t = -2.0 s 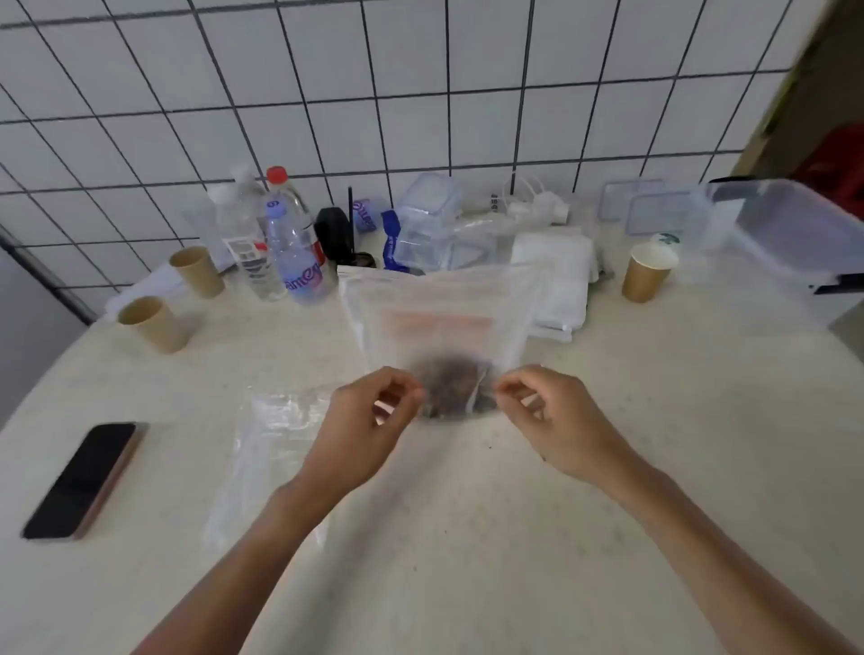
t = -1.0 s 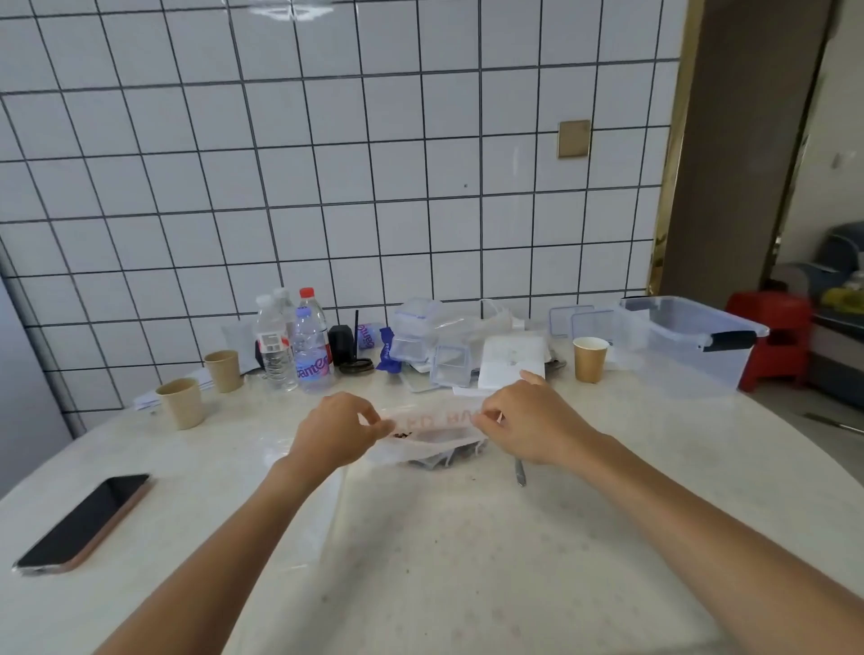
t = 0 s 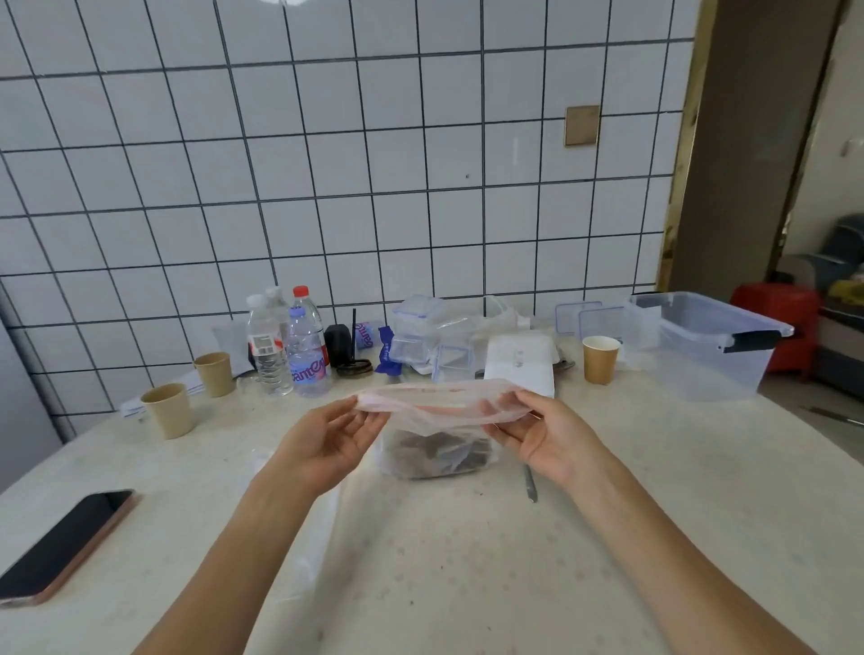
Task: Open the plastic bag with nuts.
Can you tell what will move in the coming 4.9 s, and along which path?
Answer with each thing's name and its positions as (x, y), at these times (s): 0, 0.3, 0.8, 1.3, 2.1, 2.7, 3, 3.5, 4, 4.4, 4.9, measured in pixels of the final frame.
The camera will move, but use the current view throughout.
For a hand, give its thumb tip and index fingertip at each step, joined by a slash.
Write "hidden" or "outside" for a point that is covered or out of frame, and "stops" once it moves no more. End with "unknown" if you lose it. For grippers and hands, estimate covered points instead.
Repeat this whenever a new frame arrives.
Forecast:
frosted plastic bag of nuts: (439, 431) (438, 437) (437, 440) (438, 450) (441, 452) (441, 454) (439, 451) (442, 453) (439, 441) (440, 454) (439, 474)
left hand: (367, 401)/(379, 402) (376, 407)/(381, 415) (360, 409)/(371, 412) (375, 427)/(373, 422) (385, 449)/(381, 439) (389, 427)/(399, 425) (372, 410)/(387, 439) (395, 440)/(398, 452) (392, 450)/(395, 440) (381, 469)/(391, 435) (403, 453)/(398, 459)
right hand: (509, 392)/(503, 396) (504, 403)/(489, 398) (513, 398)/(503, 399) (508, 420)/(507, 428) (501, 417)/(504, 450) (497, 417)/(487, 431) (505, 404)/(489, 433) (479, 424)/(498, 452) (492, 443)/(488, 428) (491, 457)/(512, 425) (468, 437)/(482, 436)

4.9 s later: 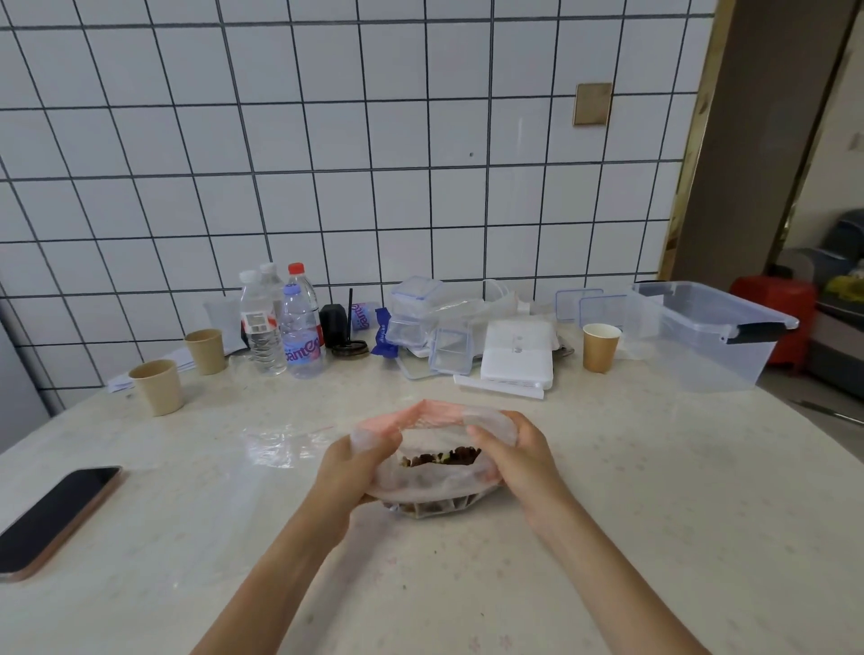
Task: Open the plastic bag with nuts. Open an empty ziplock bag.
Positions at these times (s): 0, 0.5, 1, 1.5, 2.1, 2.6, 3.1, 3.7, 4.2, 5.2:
frosted plastic bag of nuts: (435, 459) (437, 469) (445, 471) (440, 459) (437, 475) (437, 475) (437, 490) (441, 505) (435, 488) (421, 432)
left hand: (399, 437)/(394, 443) (396, 439)/(404, 443) (387, 434)/(353, 474) (380, 461)/(391, 459) (370, 466)/(386, 472) (390, 432)/(397, 461) (392, 444)/(385, 470) (419, 523)/(412, 457) (405, 514)/(395, 445) (323, 437)/(325, 419)
right hand: (466, 422)/(480, 421) (489, 439)/(499, 445) (491, 437)/(516, 471) (496, 469)/(488, 459) (508, 465)/(495, 451) (482, 434)/(482, 475) (487, 461)/(478, 470) (486, 526)/(462, 468) (477, 507)/(469, 468) (438, 465)/(428, 456)

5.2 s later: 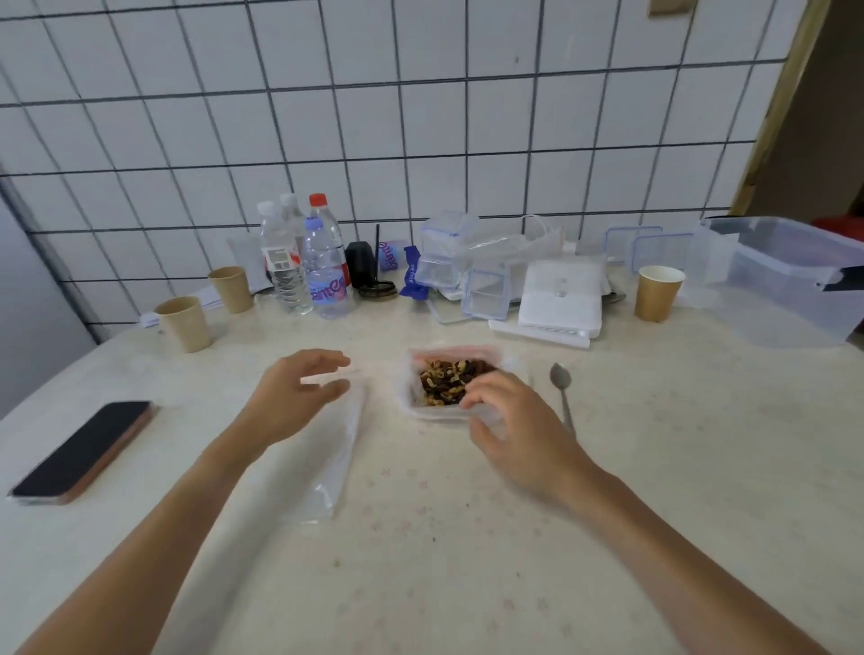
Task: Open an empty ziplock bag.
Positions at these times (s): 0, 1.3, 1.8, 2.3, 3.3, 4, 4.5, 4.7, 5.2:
frosted plastic bag of nuts: (454, 382) (468, 419) stops
clear ziplock bag with red seal: (317, 446) (432, 421) (486, 463) (460, 429) (476, 371) (470, 393) (469, 390) (474, 390) (482, 401)
left hand: (346, 381)/(348, 363) (411, 387)/(409, 372) (437, 326)/(429, 364) (400, 340)/(405, 345) (421, 349)/(438, 347) (454, 411)/(452, 388) (417, 376)/(411, 380) (424, 382)/(436, 377) (429, 376)/(455, 371)
right hand: (470, 417)/(460, 407) (467, 345)/(454, 354) (489, 369)/(477, 360) (482, 359)/(487, 369) (522, 340)/(518, 346) (492, 405)/(551, 398) (523, 387)/(528, 387) (525, 389)/(525, 381) (530, 371)/(534, 384)

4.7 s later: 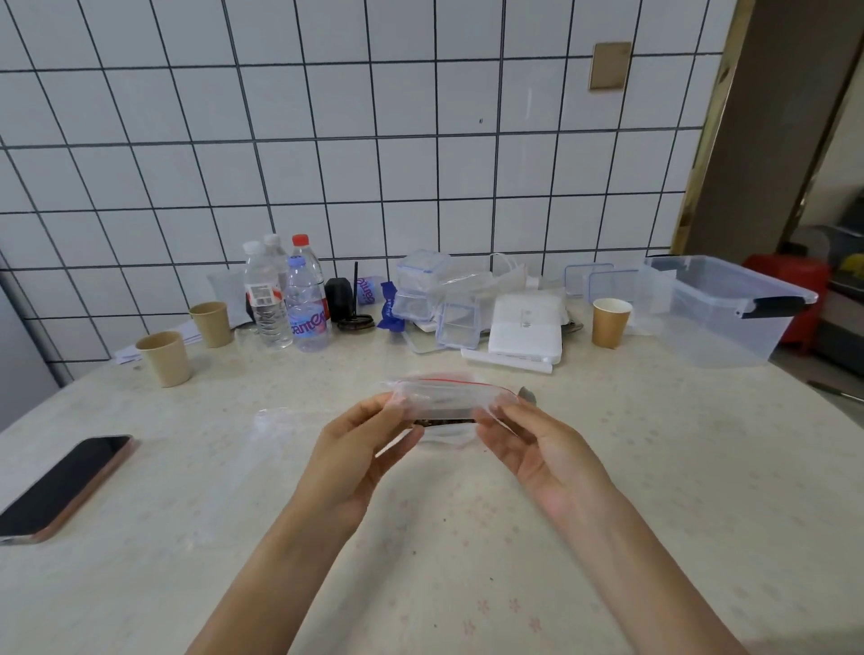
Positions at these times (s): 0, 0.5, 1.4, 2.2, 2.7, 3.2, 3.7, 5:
clear ziplock bag with red seal: (448, 401) (456, 407) (447, 419) (458, 430) (453, 438) (451, 442) (455, 454) (445, 496)
left hand: (405, 403)/(415, 398) (410, 397)/(432, 392) (416, 405)/(410, 419) (419, 423)/(435, 424) (432, 433)/(439, 433) (415, 422)/(395, 431) (399, 453)/(447, 450) (438, 487)/(421, 464)
right hand: (494, 408)/(493, 400) (497, 390)/(500, 401) (490, 414)/(496, 423) (497, 417)/(493, 413) (471, 438)/(468, 435) (494, 441)/(494, 433) (495, 450)/(475, 438) (464, 474)/(461, 464)

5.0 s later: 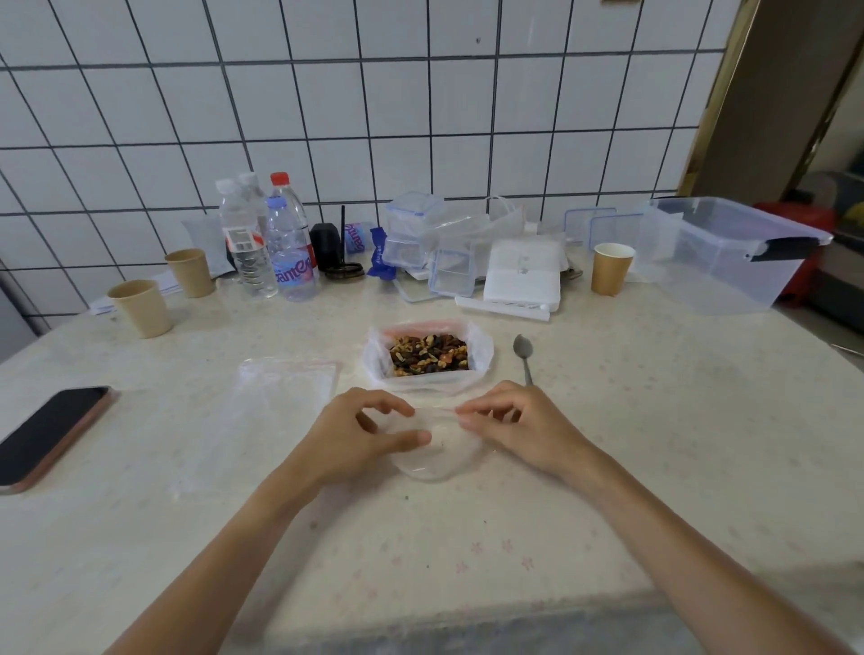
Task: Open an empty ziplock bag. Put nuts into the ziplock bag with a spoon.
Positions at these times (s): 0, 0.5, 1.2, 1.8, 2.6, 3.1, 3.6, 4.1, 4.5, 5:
frosted plastic bag of nuts: (429, 355) (429, 355) (422, 338) (426, 344) (428, 355) stops
clear ziplock bag with red seal: (437, 443) (438, 440) (438, 440) (438, 440) (438, 440) (438, 440) (440, 430) (440, 424) stops
metal spoon: (527, 369) (527, 356) (456, 285) (469, 322) (476, 344) (483, 339) (473, 349) (467, 343) (480, 349) (476, 352)
left hand: (430, 434)/(413, 411) (381, 340)/(353, 329) (374, 345)/(380, 341) (386, 345)/(387, 322) (393, 343)/(390, 326) (424, 358)/(415, 362) (422, 401)/(421, 405) (421, 383)/(418, 386) (381, 336)/(351, 347) (383, 332)/(385, 338)
right hand: (457, 421)/(454, 411) (531, 378)/(536, 386) (494, 301)/(490, 308) (507, 290)/(499, 323) (514, 317)/(494, 336) (525, 311)/(505, 327) (500, 294)/(490, 327) (507, 280)/(494, 318) (510, 298)/(498, 331) (503, 327)/(483, 345)

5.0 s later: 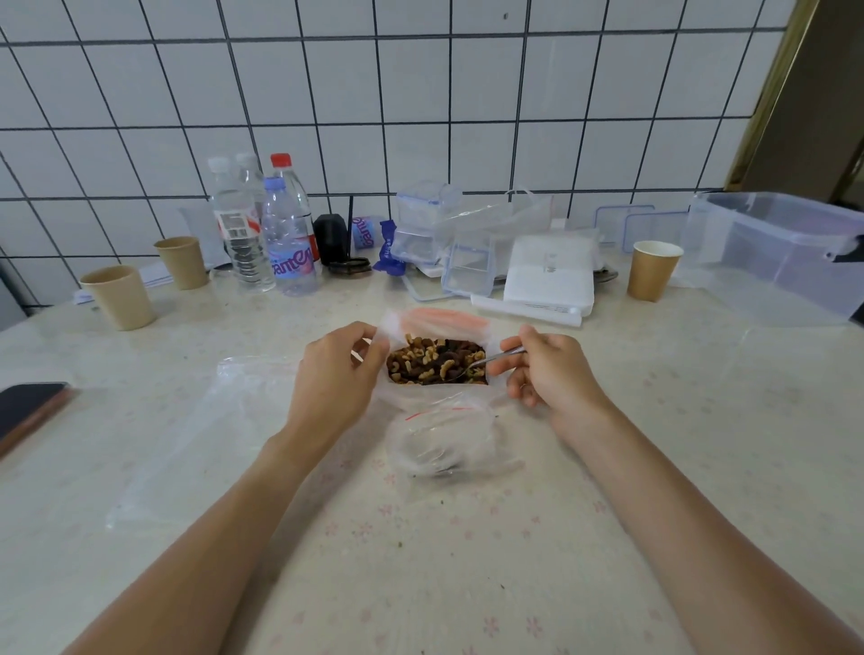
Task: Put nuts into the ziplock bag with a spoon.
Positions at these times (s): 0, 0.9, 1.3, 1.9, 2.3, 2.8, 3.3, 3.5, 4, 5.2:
metal spoon: (499, 357) (507, 337) (475, 375) (513, 337) (496, 353) (494, 357) (490, 352) (498, 343) (507, 341) (495, 354)
left hand: (383, 331)/(386, 339) (429, 423)/(396, 439) (421, 395)/(416, 400) (391, 336)/(363, 364) (386, 347)/(372, 370) (389, 334)/(387, 336) (386, 334)/(381, 336) (391, 330)/(373, 332) (428, 392)/(401, 408) (391, 342)/(373, 340)
right hand: (528, 329)/(504, 350) (536, 291)/(519, 324) (493, 305)/(486, 355) (557, 285)/(533, 324) (525, 305)/(511, 341) (526, 329)/(503, 348) (528, 329)/(504, 343) (538, 321)/(513, 336) (540, 293)/(526, 321) (530, 304)/(512, 339)

